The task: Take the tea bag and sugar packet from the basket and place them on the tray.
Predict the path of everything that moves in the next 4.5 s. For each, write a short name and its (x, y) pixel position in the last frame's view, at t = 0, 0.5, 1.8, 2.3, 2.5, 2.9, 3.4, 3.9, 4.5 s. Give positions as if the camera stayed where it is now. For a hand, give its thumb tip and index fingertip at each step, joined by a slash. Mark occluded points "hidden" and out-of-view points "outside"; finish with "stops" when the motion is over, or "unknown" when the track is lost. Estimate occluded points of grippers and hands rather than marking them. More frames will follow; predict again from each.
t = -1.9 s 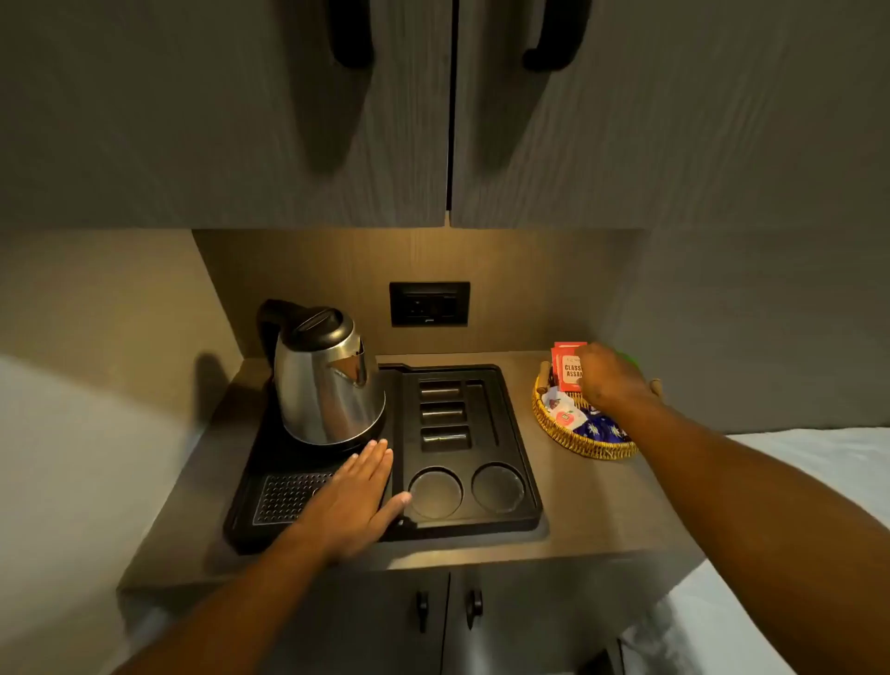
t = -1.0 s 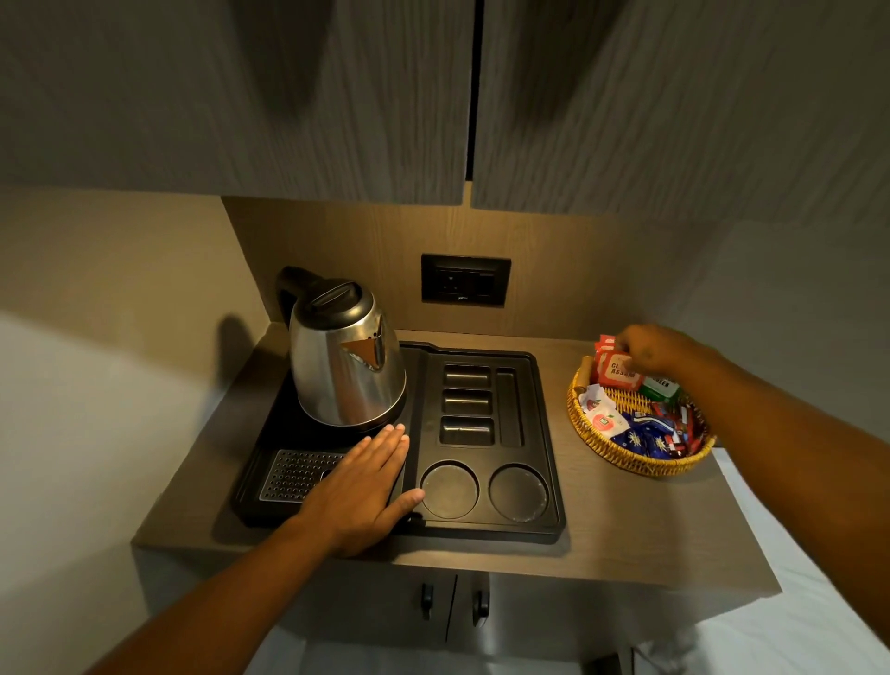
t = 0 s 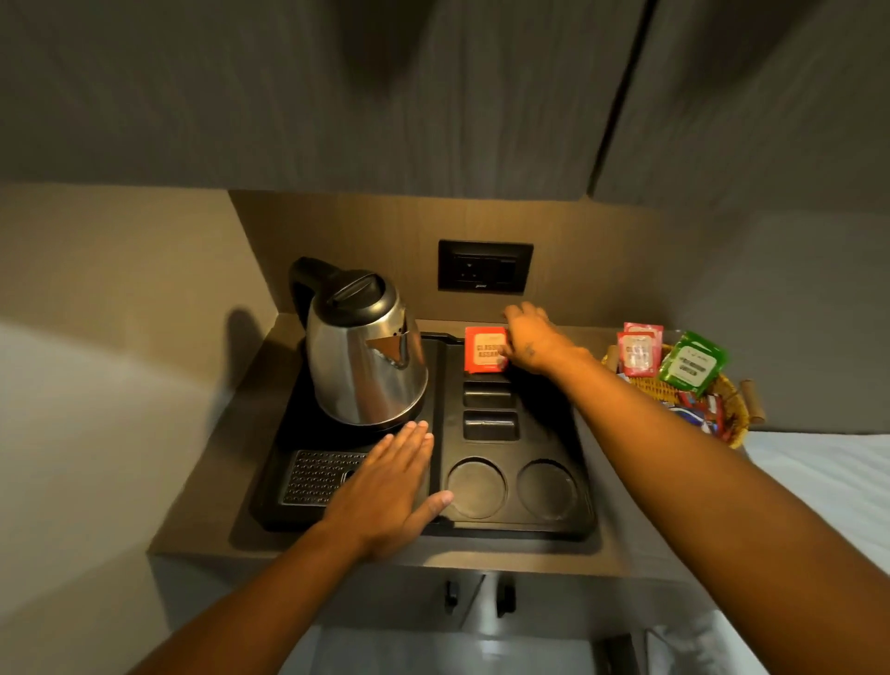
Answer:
green Premium Green tea bag: (693, 363) (688, 357) (489, 381) stops
white sugar packet: (632, 411) (632, 411) (632, 411) (632, 411) (632, 411) (635, 397) (495, 419) stops
right hand: (511, 348)/(515, 317) (674, 386)/(704, 349) (493, 365)/(484, 355) (588, 348)/(588, 330) (640, 415)/(657, 400) (633, 405)/(643, 396) (496, 426)/(496, 409) (637, 429)/(662, 421) (548, 366)/(562, 371)

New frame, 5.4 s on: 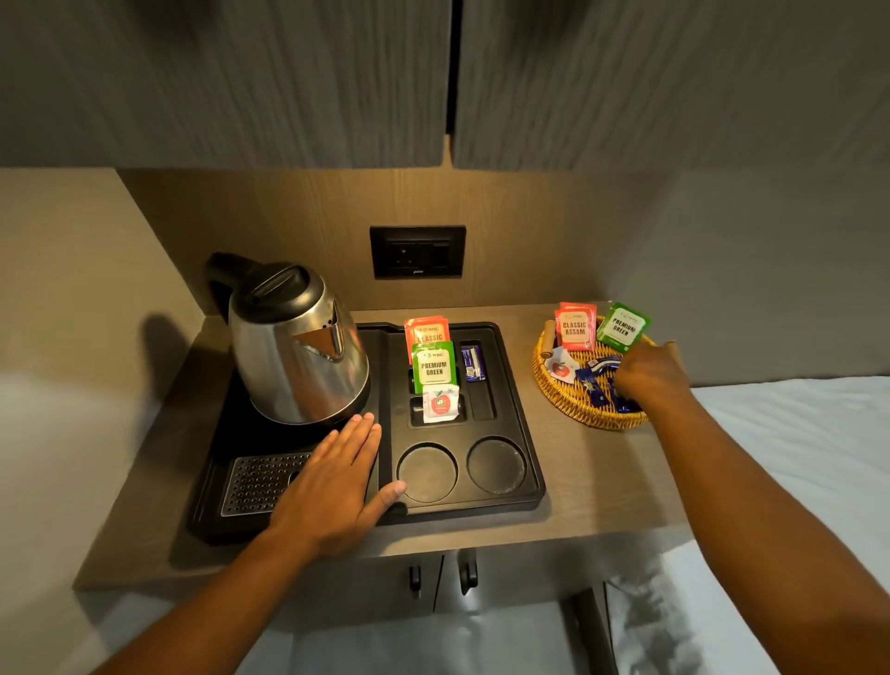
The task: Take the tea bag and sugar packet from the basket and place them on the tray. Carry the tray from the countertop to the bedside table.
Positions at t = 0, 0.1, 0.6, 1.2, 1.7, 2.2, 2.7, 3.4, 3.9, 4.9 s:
red Classic Assam tea bag: (427, 333) (427, 333) (427, 333) (427, 333) (420, 339) (492, 320) outside hidden hidden outside
green Premium Green tea bag: (434, 367) (434, 367) (434, 367) (434, 367) (430, 371) (496, 357) outside hidden hidden outside
white sugar packet: (441, 404) (441, 404) (441, 404) (441, 404) (435, 408) (499, 402) outside hidden hidden outside
blue sachet: (473, 363) (473, 363) (473, 363) (473, 363) (466, 364) (542, 357) outside hidden hidden outside
red coffee stick sachet: hidden hidden (495, 365) (478, 391) (474, 391) (544, 385) outside hidden hidden outside
black tray: (373, 425) (373, 425) (373, 425) (373, 425) (368, 438) (415, 427) outside hidden hidden outside
steel electric kettle: (295, 344) (295, 344) (295, 344) (295, 344) (290, 346) (341, 298) outside hidden hidden outside
left hand: (400, 480)/(378, 418) (400, 481)/(378, 418) (400, 480)/(378, 418) (283, 462)/(267, 438) (220, 407)/(214, 432) (250, 366)/(257, 381) (769, 544)/(722, 513) outside outside outside
right hand: (626, 383)/(629, 367) (626, 385)/(629, 366) (494, 387)/(500, 388) (510, 390)/(528, 393) (503, 387)/(505, 405) (593, 399)/(592, 400) outside unknown

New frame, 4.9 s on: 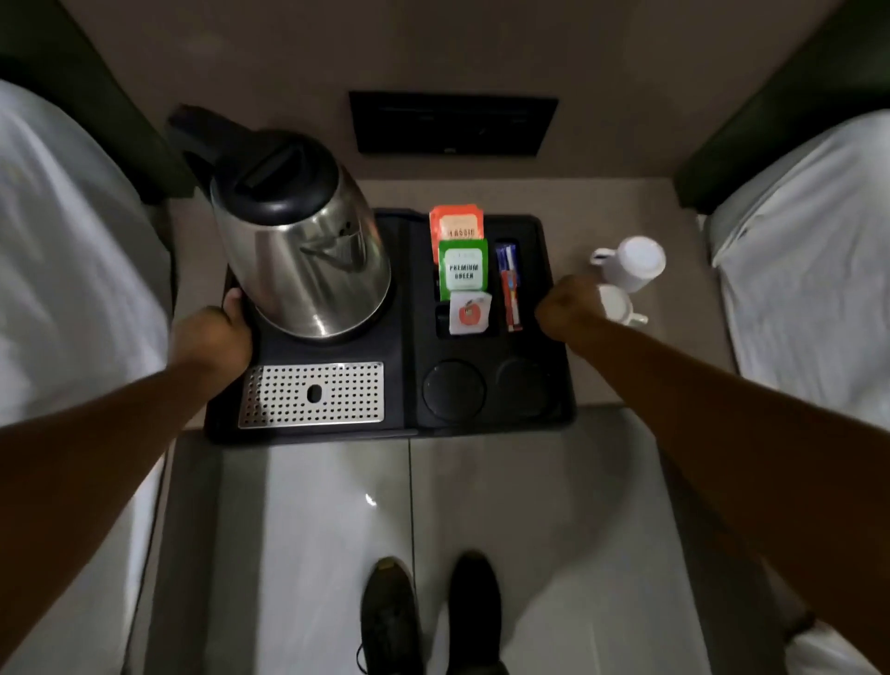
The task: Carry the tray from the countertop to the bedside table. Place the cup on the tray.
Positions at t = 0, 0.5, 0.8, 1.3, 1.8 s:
black tray: (394, 328) (398, 312) stops
white cup: (634, 263) (634, 263) (627, 263) (624, 268) (512, 372)
white cup: (613, 306) (613, 306) (613, 306) (620, 314) (460, 378)
left hand: (230, 291)/(225, 340) (241, 284)/(237, 316) (511, 413)/(475, 358) (621, 322)/(617, 285) (465, 409)/(462, 343)
right hand: (547, 309)/(548, 310) (537, 295)/(542, 299) (641, 270)/(651, 232) (628, 283)/(635, 238) (524, 390)/(511, 329)

